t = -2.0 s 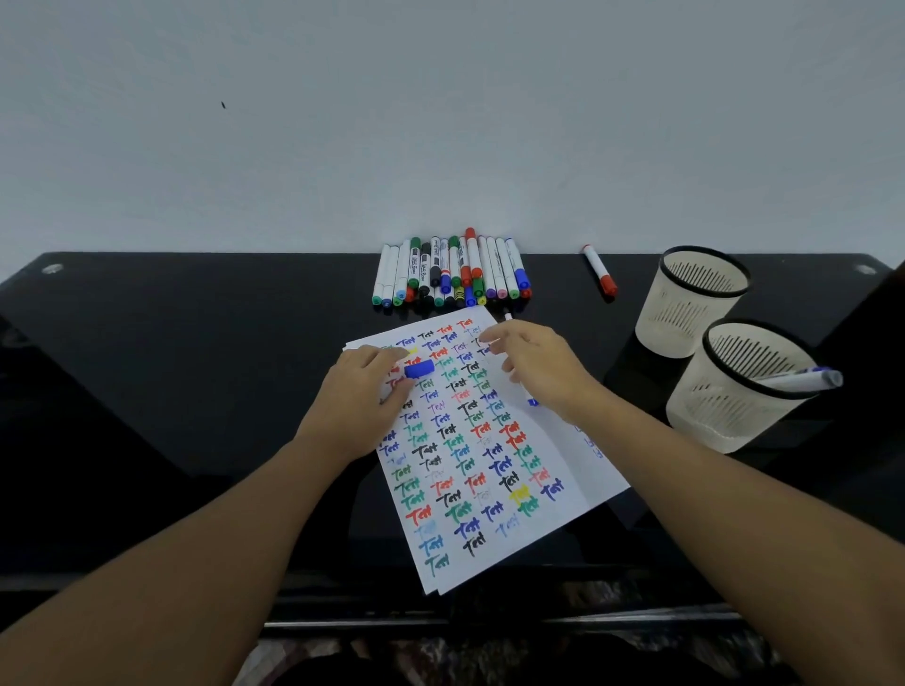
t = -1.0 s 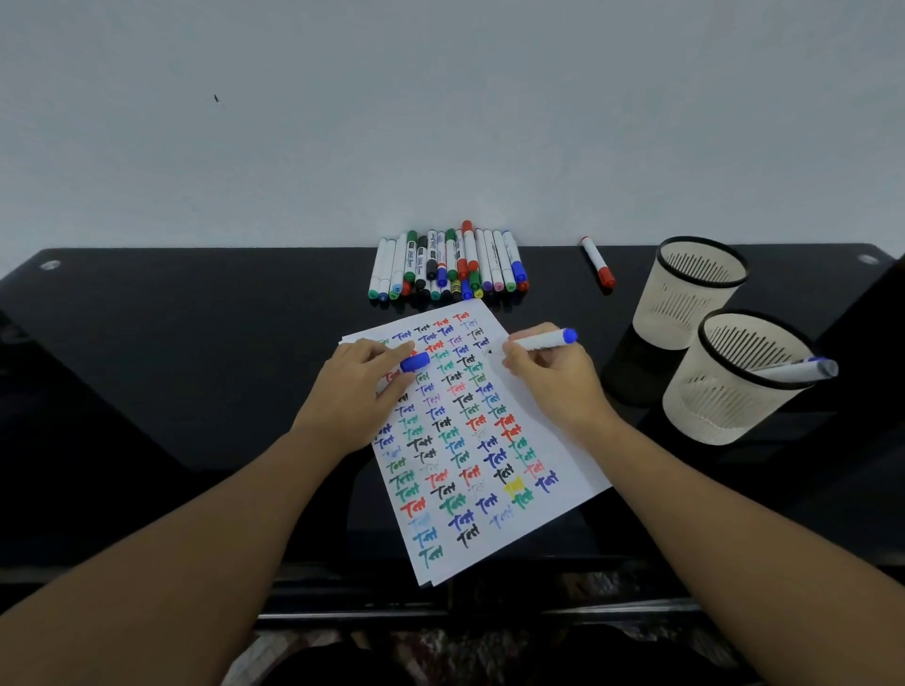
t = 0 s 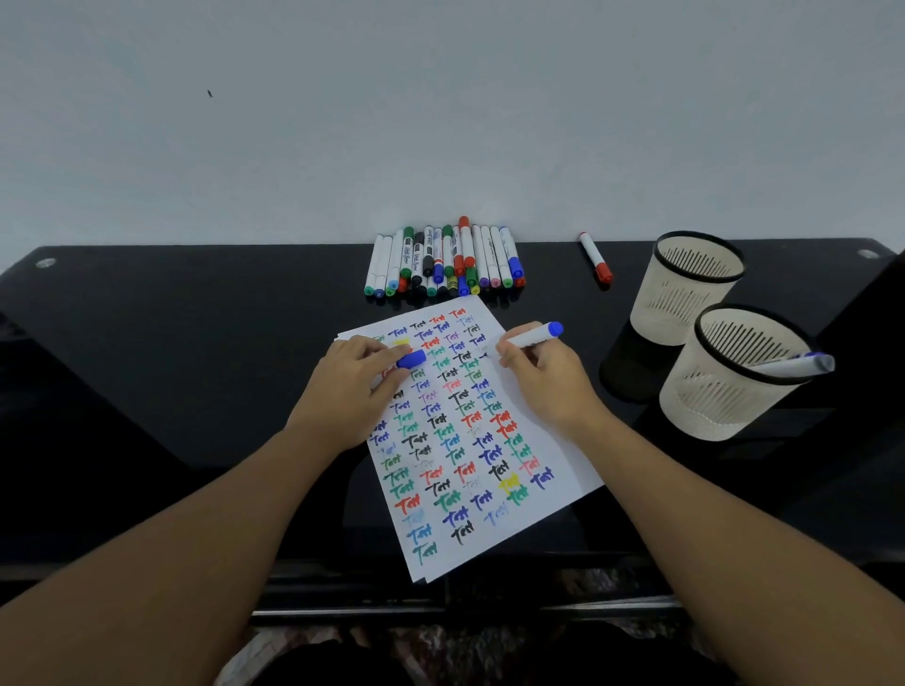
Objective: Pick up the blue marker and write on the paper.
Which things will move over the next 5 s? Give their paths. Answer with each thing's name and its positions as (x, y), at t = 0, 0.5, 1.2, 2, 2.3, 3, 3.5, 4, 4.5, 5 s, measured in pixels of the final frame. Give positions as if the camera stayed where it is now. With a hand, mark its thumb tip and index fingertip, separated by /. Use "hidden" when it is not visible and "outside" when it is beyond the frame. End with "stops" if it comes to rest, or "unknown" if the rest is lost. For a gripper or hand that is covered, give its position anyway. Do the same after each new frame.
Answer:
blue whiteboard marker: (527, 338) (531, 338) (533, 336) (541, 336) (520, 328) (465, 357) (448, 361) (447, 354) (459, 364) (437, 340)
blue marker cap: (412, 359) (411, 360) (410, 360) (409, 359) (402, 356) (402, 354) (407, 360) (418, 344) (436, 350) (453, 353)
left hand: (400, 369)/(403, 341) (400, 369)/(403, 342) (401, 368)/(403, 340) (399, 369)/(402, 344) (391, 364)/(395, 342) (388, 361)/(395, 341) (392, 367)/(399, 344) (402, 367)/(378, 314) (412, 376)/(390, 345) (410, 374)/(389, 344)
right hand: (502, 342)/(504, 355) (506, 340)/(508, 354) (511, 338)/(510, 352) (526, 331)/(517, 323) (513, 331)/(499, 298) (460, 364)/(450, 347) (432, 358)/(421, 330) (429, 352)/(412, 311) (442, 359)/(418, 322) (458, 351)/(434, 321)

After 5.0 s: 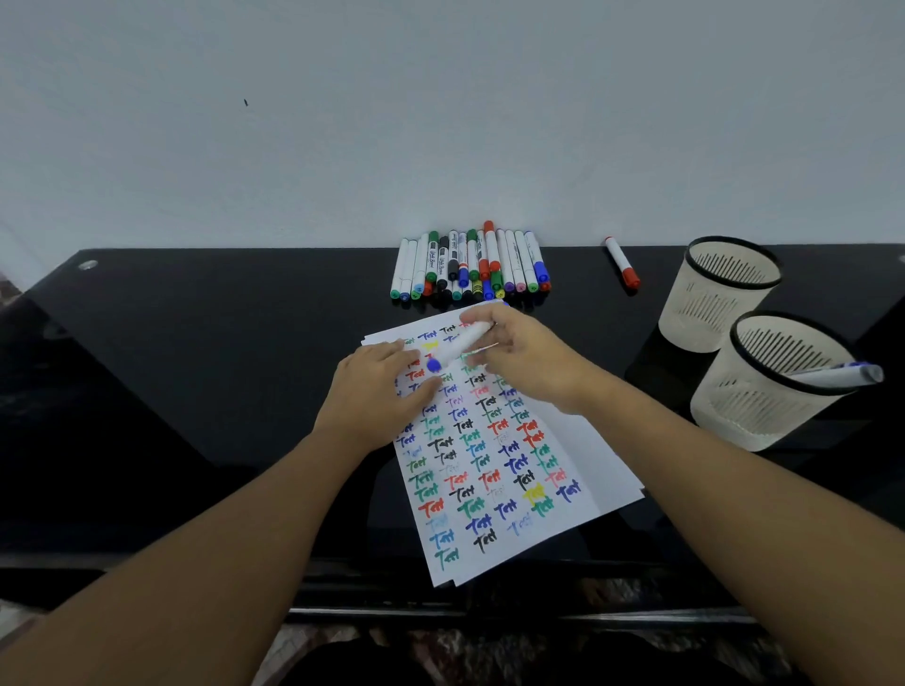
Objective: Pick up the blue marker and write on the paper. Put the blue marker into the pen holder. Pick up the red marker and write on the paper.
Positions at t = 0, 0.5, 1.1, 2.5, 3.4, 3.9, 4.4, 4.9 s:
blue whiteboard marker: (461, 344) (522, 319) (822, 244) (748, 338) stops
blue marker cap: (480, 357) (498, 361) (768, 302) hidden hidden hidden hidden hidden
red whiteboard marker: (621, 262) (621, 262) (621, 262) (621, 262) (603, 283) (578, 324) (484, 344) (475, 368)
red marker cap: (631, 277) (631, 277) (631, 277) (631, 277) (588, 307) (564, 324) (467, 340) (449, 367)
left hand: (436, 377)/(415, 347) (445, 385)/(415, 348) (453, 394)/(416, 353) (447, 386)/(416, 350) (448, 382)/(421, 347) (448, 383)/(419, 348) (449, 384)/(418, 335) (433, 377)/(436, 351)
right hand: (485, 355)/(461, 325) (504, 323)/(520, 330) (803, 245)/(821, 264) (570, 294)/(580, 274) (578, 298)/(590, 301) (570, 322)/(573, 305) (474, 340)/(479, 337) (450, 367)/(459, 358)

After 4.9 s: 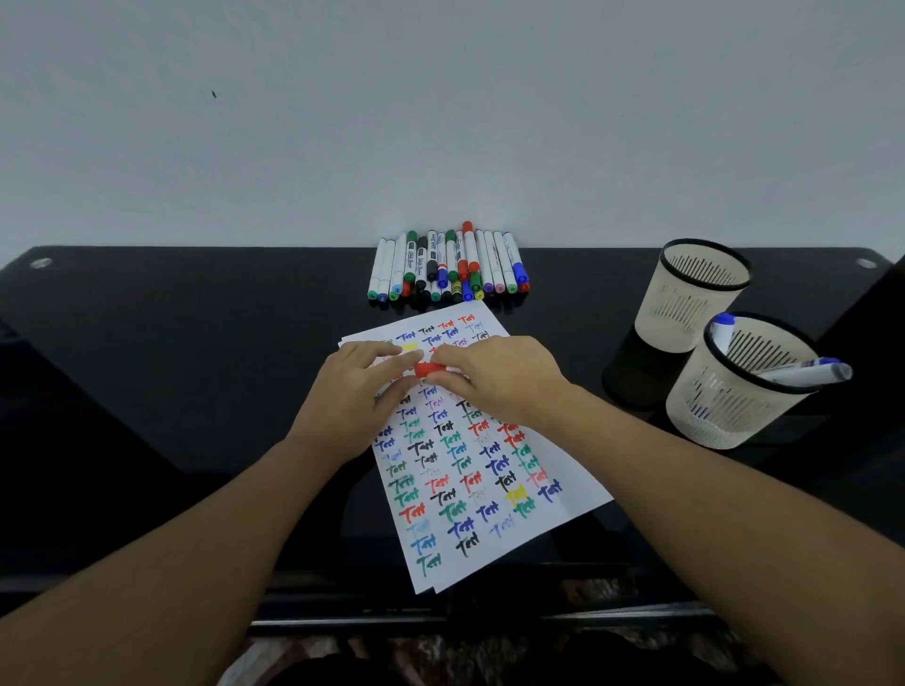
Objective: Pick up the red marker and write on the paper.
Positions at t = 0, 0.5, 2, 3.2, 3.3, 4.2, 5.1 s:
red whiteboard marker: (454, 371) (478, 333) (557, 355) (554, 355) (553, 356) (558, 354) (543, 355)
red marker cap: (428, 369) (408, 361) stops
left hand: (412, 380)/(414, 353) (400, 373)/(394, 356) (423, 413)/(390, 347) (423, 414)/(389, 348) (424, 414)/(390, 348) (424, 413)/(390, 349) (416, 359)/(388, 336)
right hand: (429, 369)/(438, 360) (479, 341)/(462, 330) (525, 354)/(523, 364) (526, 354)/(524, 360) (526, 356)/(525, 362) (529, 354)/(531, 363) (530, 353)/(517, 324)

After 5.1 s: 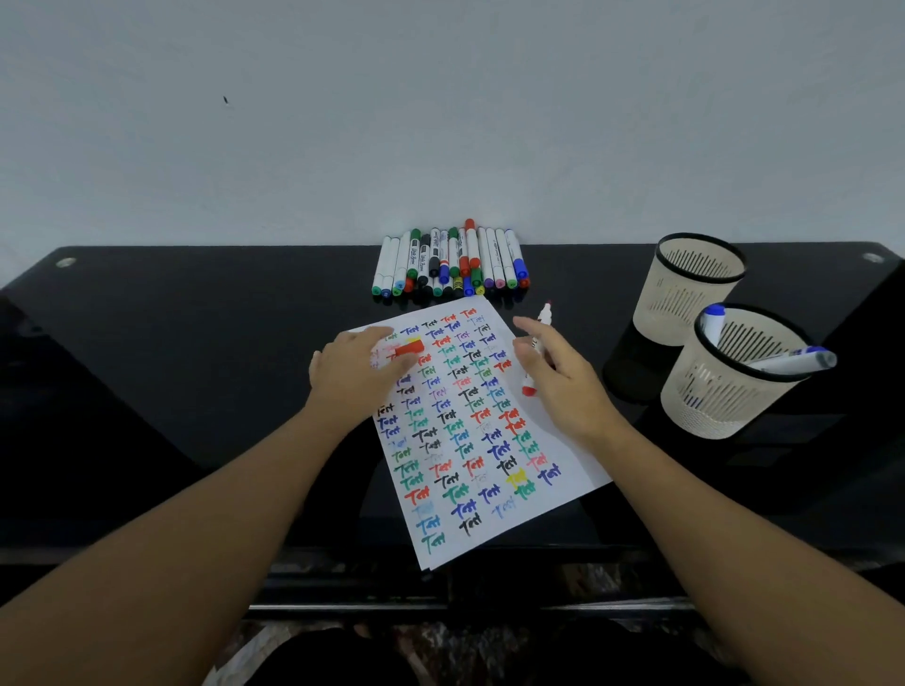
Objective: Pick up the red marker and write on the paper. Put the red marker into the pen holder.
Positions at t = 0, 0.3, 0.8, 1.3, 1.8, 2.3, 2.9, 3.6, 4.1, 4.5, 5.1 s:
red whiteboard marker: (537, 347) (531, 338) (486, 349) (476, 353) (470, 365) (492, 365) (504, 368) (526, 322) (738, 245) (755, 284) hidden
red marker cap: (409, 348) (406, 345) (417, 348) (424, 349) (439, 358) (470, 349) (498, 313) (508, 359) (693, 303) (728, 338) hidden
left hand: (416, 351)/(390, 330) (403, 347)/(401, 333) (411, 351)/(417, 335) (418, 356)/(423, 336) (430, 364)/(424, 323) (448, 372)/(415, 333) (433, 363)/(408, 336) (435, 396)/(405, 349) stops
right hand: (525, 344)/(514, 317) (519, 345)/(542, 305) (486, 348)/(474, 329) (478, 352)/(465, 335) (465, 361)/(446, 320) (481, 358)/(453, 322) (500, 343)/(470, 340) (507, 325)/(522, 319) (721, 249)/(735, 263) (748, 285)/(771, 298) (602, 277)/(611, 267)

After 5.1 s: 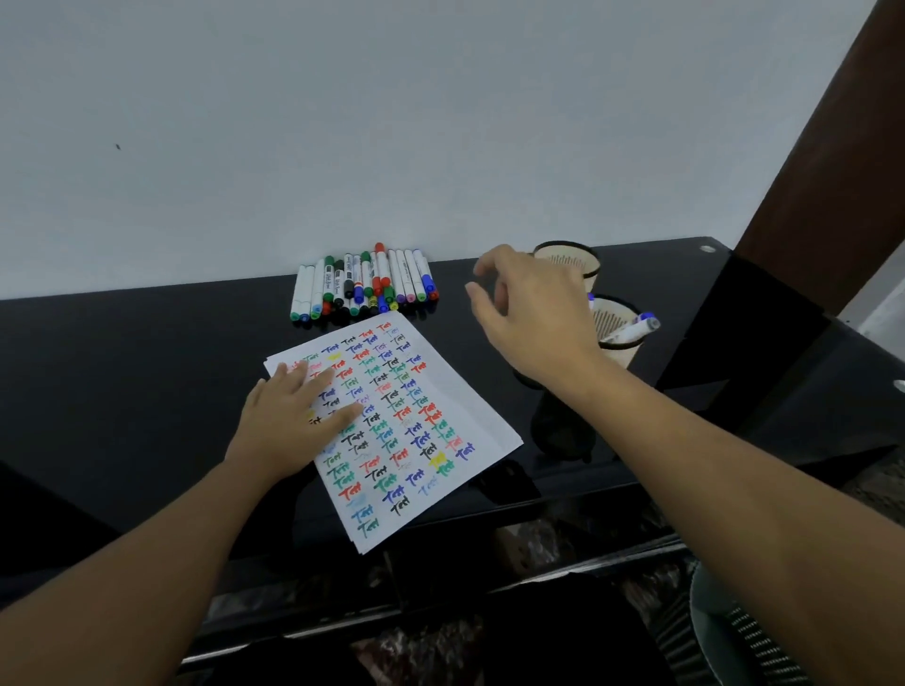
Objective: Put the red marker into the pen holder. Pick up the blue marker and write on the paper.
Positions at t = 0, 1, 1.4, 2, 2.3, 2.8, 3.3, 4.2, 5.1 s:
blue whiteboard marker: (424, 270) (424, 270) (421, 267) (410, 268) (406, 306) (392, 350) (380, 351) hidden (464, 351)
blue marker cap: (428, 283) (428, 283) (426, 279) (434, 259) (422, 274) (383, 353) (365, 351) (333, 374) (333, 374)
left hand: (356, 407)/(327, 366) (351, 394)/(333, 361) (352, 393)/(334, 359) (352, 395)/(334, 361) (352, 393)/(332, 361) (350, 393)/(331, 361) (348, 389)/(328, 353) (326, 383)/(320, 363) (358, 397)/(328, 349)
right hand: (473, 282)/(482, 274) (436, 291)/(438, 279) (426, 277)/(435, 278) (443, 245)/(443, 240) (417, 255)/(431, 240) (373, 360)/(371, 320) (367, 347)/(364, 338) (401, 350)/(377, 349) (433, 354)/(438, 359)

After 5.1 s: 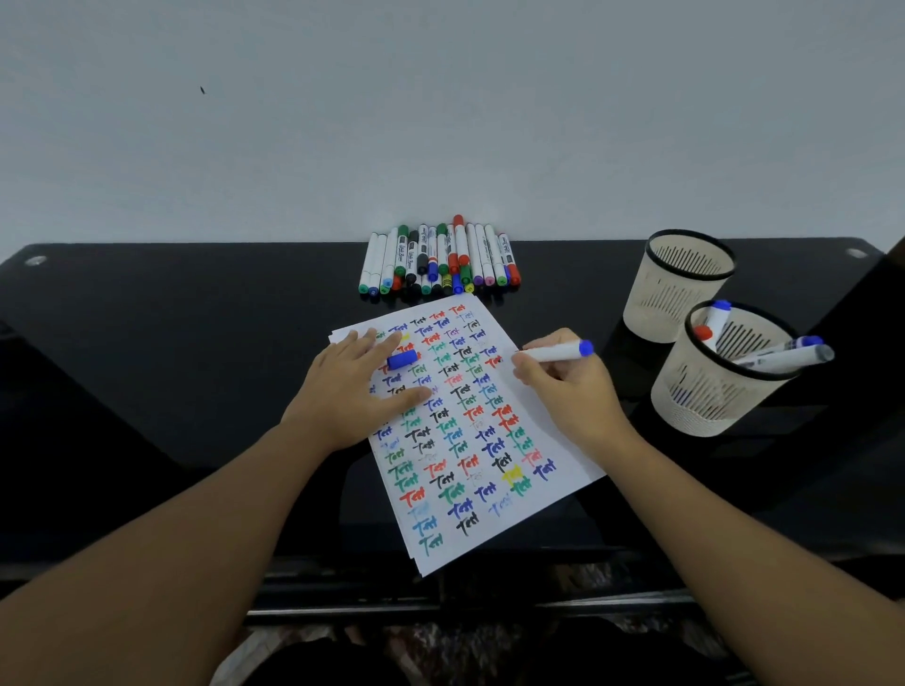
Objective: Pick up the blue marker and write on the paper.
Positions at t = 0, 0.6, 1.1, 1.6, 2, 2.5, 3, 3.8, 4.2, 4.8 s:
blue whiteboard marker: (553, 352) (544, 356) (551, 356) (553, 355) (553, 355) (552, 355) (549, 362) (457, 360) (455, 362) (430, 361)
left hand: (427, 390)/(398, 330) (428, 391)/(398, 334) (428, 392)/(398, 335) (428, 392)/(398, 334) (428, 391)/(398, 334) (427, 391)/(399, 335) (393, 368)/(397, 346) (385, 366)/(391, 346) (387, 368)/(393, 346) (394, 369)/(385, 316)
right hand: (518, 352)/(521, 357) (512, 357)/(514, 368) (520, 356)/(522, 364) (523, 353)/(525, 359) (524, 354)/(527, 360) (523, 354)/(527, 360) (527, 355)/(518, 343) (461, 365)/(450, 351) (455, 367)/(442, 353) (416, 359)/(406, 321)

